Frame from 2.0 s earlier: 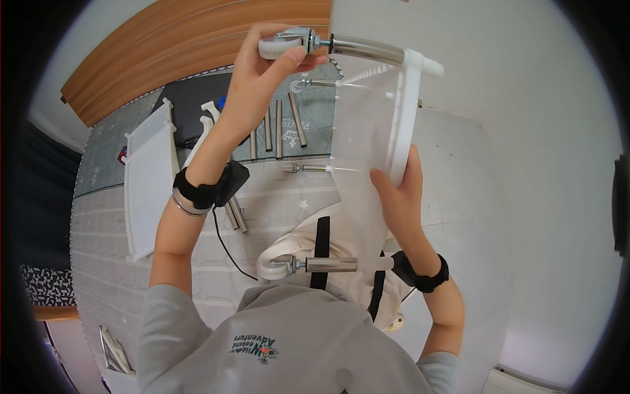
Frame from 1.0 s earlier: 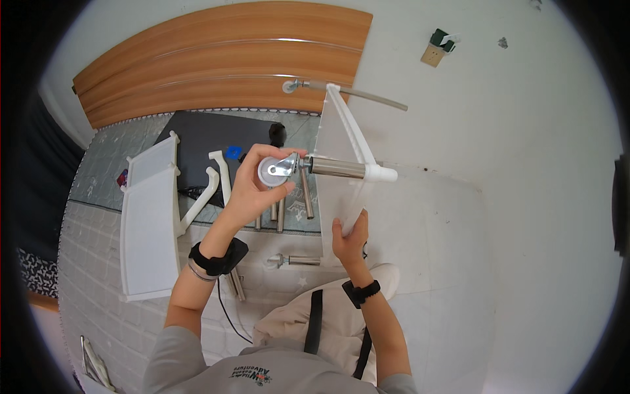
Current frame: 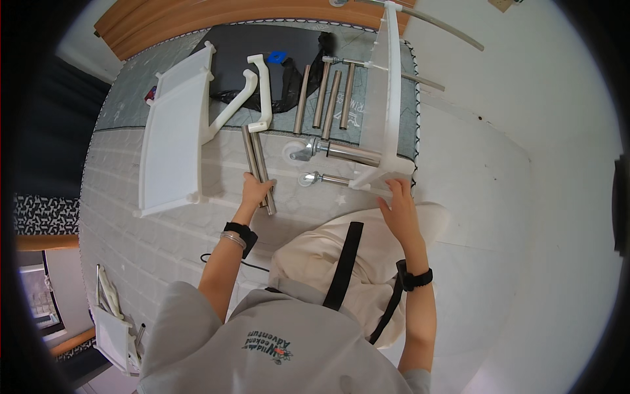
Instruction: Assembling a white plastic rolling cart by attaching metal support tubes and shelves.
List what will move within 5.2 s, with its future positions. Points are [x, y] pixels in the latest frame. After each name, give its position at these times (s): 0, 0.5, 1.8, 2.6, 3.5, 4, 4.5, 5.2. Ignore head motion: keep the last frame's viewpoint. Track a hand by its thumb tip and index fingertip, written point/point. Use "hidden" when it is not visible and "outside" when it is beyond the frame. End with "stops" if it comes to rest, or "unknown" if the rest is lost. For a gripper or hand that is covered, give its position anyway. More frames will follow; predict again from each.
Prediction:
white cart base with caster wheels: [384, 103] [386, 101] [384, 87] [395, 91] [369, 100] [360, 106] stops
long chrome tube: [253, 165] [215, 146] [401, 92] [356, 62] [284, 94] [277, 101] [238, 115] [241, 111]
long chrome tube: [264, 172] [226, 151] [467, 191] [453, 195] [432, 186] [427, 171] [479, 167] [477, 164]
left hand: [274, 181]/[253, 176] [236, 171]/[218, 163] [389, 125]/[370, 111] [369, 104]/[355, 93] [305, 120]/[295, 123] [284, 115]/[277, 119] [284, 111]/[272, 125] [275, 113]/[266, 125]
right hand: [383, 199]/[389, 183] [405, 212]/[406, 209] [459, 185]/[458, 183] [443, 189]/[446, 187] [418, 187]/[425, 194] [423, 180]/[433, 180] [471, 151]/[470, 164] [457, 147]/[456, 162]

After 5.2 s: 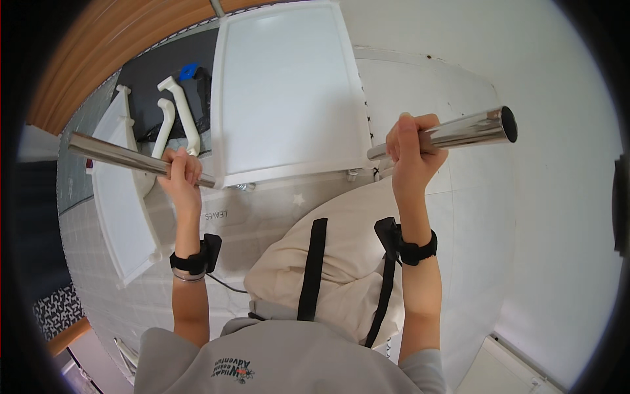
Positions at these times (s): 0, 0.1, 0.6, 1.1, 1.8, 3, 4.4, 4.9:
long chrome tube: [150, 164] [151, 164] [150, 166] [157, 160] [159, 154] stops
long chrome tube: [438, 136] [442, 138] [413, 133] [420, 144] [417, 144] [447, 146] [427, 137] [425, 157]
left hand: [182, 150]/[179, 167] [182, 148]/[179, 166] [179, 148]/[177, 167] [193, 148]/[189, 166] [193, 142]/[187, 161] [194, 142]/[189, 161] [195, 144]/[190, 164] [196, 143]/[194, 162]
right hand: [405, 116]/[408, 136] [410, 116]/[413, 135] [376, 121]/[388, 133] [384, 128]/[393, 144] [382, 131]/[391, 136] [412, 125]/[417, 143] [379, 128]/[392, 147] [376, 140]/[386, 149]

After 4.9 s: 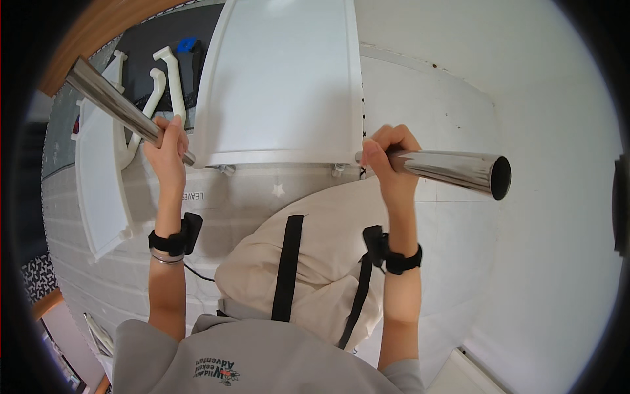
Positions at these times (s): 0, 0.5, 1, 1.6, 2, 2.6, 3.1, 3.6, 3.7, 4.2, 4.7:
long chrome tube: [423, 164] [437, 144] [439, 149] [421, 147] [434, 148] [412, 134] [420, 139] [416, 143] [419, 142] [423, 140] [427, 144]
right hand: [372, 138]/[382, 149] [381, 134]/[412, 155] [409, 108]/[409, 143] [363, 145]/[392, 161] [399, 108]/[402, 146] [355, 140]/[372, 153] [387, 122]/[386, 144] [356, 143]/[373, 158] [365, 133]/[378, 155] [364, 132]/[377, 147] [390, 122]/[390, 151]

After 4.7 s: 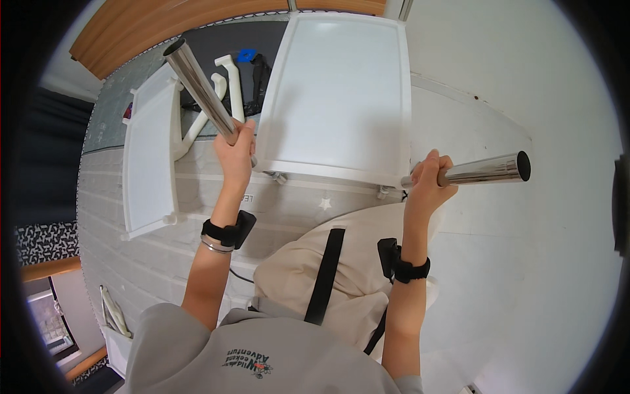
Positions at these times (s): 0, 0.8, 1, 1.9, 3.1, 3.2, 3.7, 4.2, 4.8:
long chrome tube: [219, 116] [205, 135] [252, 96] [185, 152] [166, 152] [171, 148] [187, 149] [203, 133] [190, 146]
left hand: [250, 122]/[245, 139] [246, 134]/[237, 150] [275, 119]/[257, 134] [226, 138]/[220, 159] [212, 134]/[205, 156] [216, 135]/[209, 157] [236, 142]/[226, 160] [239, 139]/[229, 140] [222, 132]/[217, 155]

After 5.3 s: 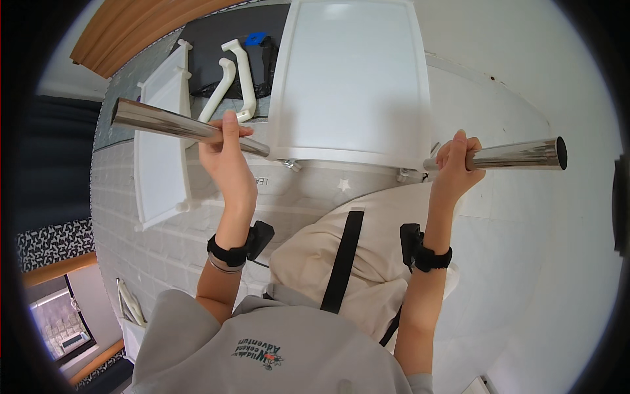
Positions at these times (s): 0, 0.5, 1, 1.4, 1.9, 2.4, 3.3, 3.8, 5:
long chrome tube: [199, 131] [207, 123] [207, 122] [206, 123] [208, 124] [209, 123] [211, 121] [210, 126] [223, 133]
left hand: [228, 112]/[233, 125] [249, 121]/[236, 141] [243, 106]/[246, 127] [245, 117]/[233, 137] [240, 110]/[246, 125] [247, 118]/[238, 138] [261, 119]/[249, 139] [250, 116]/[243, 138] [159, 157]/[151, 152]

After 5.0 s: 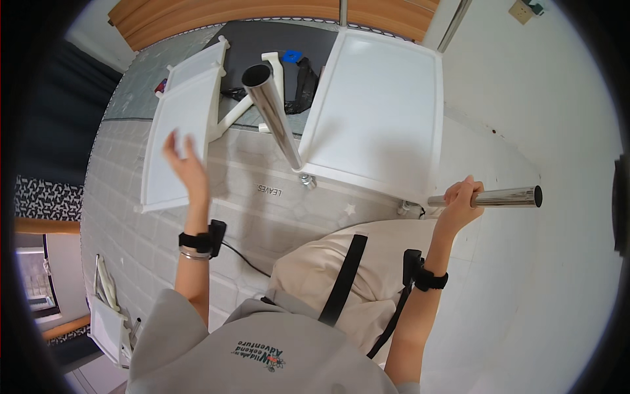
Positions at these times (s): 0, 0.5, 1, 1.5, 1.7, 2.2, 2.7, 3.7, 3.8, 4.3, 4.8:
long chrome tube: [279, 126] [279, 126] [279, 126] [279, 126] [279, 126] [279, 126] [279, 126] [279, 126] [279, 126] [279, 126] [273, 141]
long chrome tube: [484, 199] [481, 197] [477, 196] [475, 200] [475, 200] [475, 200] [475, 200] [475, 200] [475, 200] [475, 200] [460, 207]
white plastic shelf tray: [179, 140] [181, 137] [169, 131] outside outside outside [173, 103] [203, 119] [209, 119] [202, 115] [214, 102]
left hand: [187, 142]/[177, 136] [178, 184]/[185, 180] [165, 182]/[167, 175] [98, 153]/[109, 132] [123, 93]/[149, 68] [134, 88]/[157, 69] [167, 177]/[167, 171] [209, 174]/[208, 169] [212, 173]/[212, 168] [197, 171]/[191, 179] [292, 138]/[303, 141]
right hand: [469, 176]/[463, 194] [467, 174]/[463, 189] [452, 174]/[453, 187] [495, 208]/[505, 190] [547, 214]/[547, 207] [531, 220]/[532, 217] [486, 222]/[482, 222] [467, 221]/[464, 220] [466, 224]/[464, 222] [464, 226]/[460, 223] [416, 183]/[415, 181]

